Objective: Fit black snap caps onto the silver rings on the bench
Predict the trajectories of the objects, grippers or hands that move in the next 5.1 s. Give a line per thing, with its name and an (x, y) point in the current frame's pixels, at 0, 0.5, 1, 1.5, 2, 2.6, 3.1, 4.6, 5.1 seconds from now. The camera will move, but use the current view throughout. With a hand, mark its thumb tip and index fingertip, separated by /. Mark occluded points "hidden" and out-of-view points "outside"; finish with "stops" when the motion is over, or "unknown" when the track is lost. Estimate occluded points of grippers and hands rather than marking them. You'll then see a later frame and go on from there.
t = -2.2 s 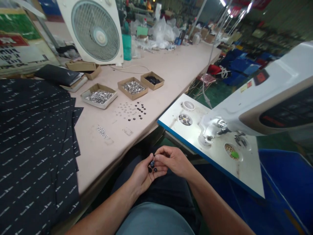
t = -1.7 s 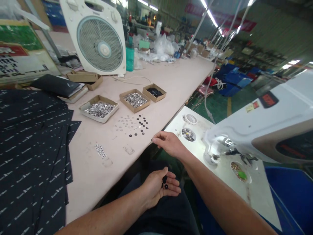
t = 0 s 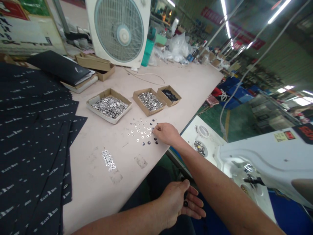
handful of black snap caps: (186, 198) (186, 200) (187, 200) (187, 201) (187, 202) (187, 201) (181, 189) (179, 183) hidden
left hand: (182, 181)/(197, 194) (183, 182)/(197, 194) (184, 182)/(198, 195) (184, 183)/(198, 195) (184, 183)/(198, 195) (184, 183)/(198, 195) (177, 170)/(191, 181) (179, 164)/(188, 172) (178, 164)/(187, 172)
right hand: (154, 130)/(155, 133) (155, 130)/(155, 132) (153, 131)/(150, 132) (152, 132)/(151, 133) (152, 132)/(152, 133) (154, 135)/(155, 138) (177, 152)/(174, 152) (184, 168)/(183, 172) (183, 167)/(181, 170)

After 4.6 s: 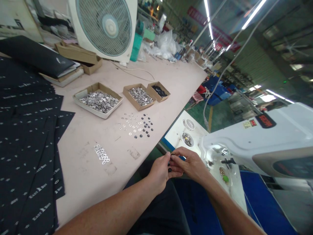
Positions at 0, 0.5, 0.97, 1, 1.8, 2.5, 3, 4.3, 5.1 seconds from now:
black snap cap: (171, 155) (170, 154) (160, 137) (156, 135) (141, 126) (141, 126) (140, 128) (140, 129) (139, 131)
left hand: (170, 152)/(177, 158) (169, 152)/(176, 158) (168, 154)/(174, 161) (168, 154)/(175, 161) (172, 158)/(179, 165) (173, 158)/(179, 166) (174, 160)/(181, 168) stops
right hand: (173, 155)/(173, 158) (173, 155)/(171, 157) (162, 136)/(163, 140) (158, 134)/(160, 138) (142, 126)/(144, 129) (141, 127)/(141, 127) (142, 127)/(141, 130) stops

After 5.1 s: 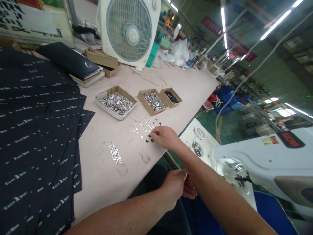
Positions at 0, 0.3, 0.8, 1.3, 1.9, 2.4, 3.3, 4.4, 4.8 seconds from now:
black snap cap: hidden hidden hidden (179, 163) (148, 134) (147, 134) (147, 134) (142, 136) (142, 136)
left hand: (185, 169)/(192, 179) (179, 164)/(185, 172) (178, 160)/(184, 168) (177, 160)/(185, 168) (181, 166)/(189, 173) (185, 168)/(193, 179) (186, 171)/(195, 181) (185, 172)/(194, 176) (184, 173)/(195, 177)
right hand: (154, 134)/(152, 136) (174, 145)/(172, 145) (182, 165)/(179, 165) (183, 165)/(182, 167) (151, 134)/(150, 136) (149, 133)/(150, 137) (148, 131)/(147, 135) (145, 135)/(143, 137) (144, 135)/(144, 137)

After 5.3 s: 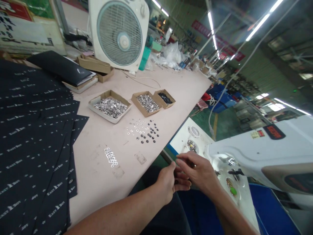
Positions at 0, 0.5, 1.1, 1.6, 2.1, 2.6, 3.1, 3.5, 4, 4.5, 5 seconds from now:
handful of black snap caps: (176, 181) hidden hidden (176, 182) (178, 182) (178, 183) (176, 178) (174, 178) (172, 175) (175, 178) (176, 180)
black snap cap: hidden hidden hidden (174, 158) (148, 124) (148, 127) (149, 129) hidden hidden hidden hidden
black snap cap: hidden hidden hidden hidden hidden hidden hidden hidden (174, 173) (172, 153) (147, 127)
right hand: (179, 160)/(176, 159) (173, 180)/(171, 178) (175, 176)/(173, 180) (175, 157)/(174, 160) (149, 126)/(149, 128) (149, 127)/(150, 128) (169, 139)/(167, 139) (180, 184)/(176, 175) (175, 177)/(173, 176) (174, 153)/(173, 156) (148, 127)/(148, 129)

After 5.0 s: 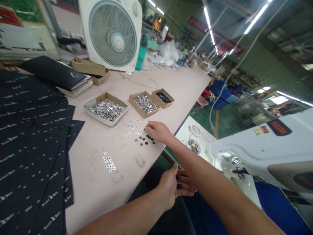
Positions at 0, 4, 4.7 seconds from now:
handful of black snap caps: (178, 183) hidden (180, 233)

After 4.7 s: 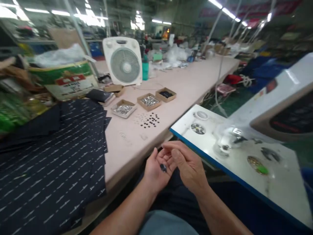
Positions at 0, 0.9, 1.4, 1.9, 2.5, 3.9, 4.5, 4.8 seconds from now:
handful of black snap caps: (163, 168) (157, 150) (155, 143) (157, 142) (159, 143) stops
black snap cap: hidden hidden (152, 131) (149, 119) (146, 116) (146, 118) (146, 119) hidden
left hand: (160, 147)/(170, 146) (157, 135)/(167, 134) (155, 131)/(160, 130) (157, 129)/(164, 130) (158, 130)/(168, 131) stops
right hand: (175, 151)/(164, 148) (159, 148)/(156, 147) (154, 133)/(152, 134) (150, 120)/(150, 121) (148, 117)/(148, 117) (148, 117)/(146, 119) (147, 120)/(148, 121) (146, 120)/(147, 121)

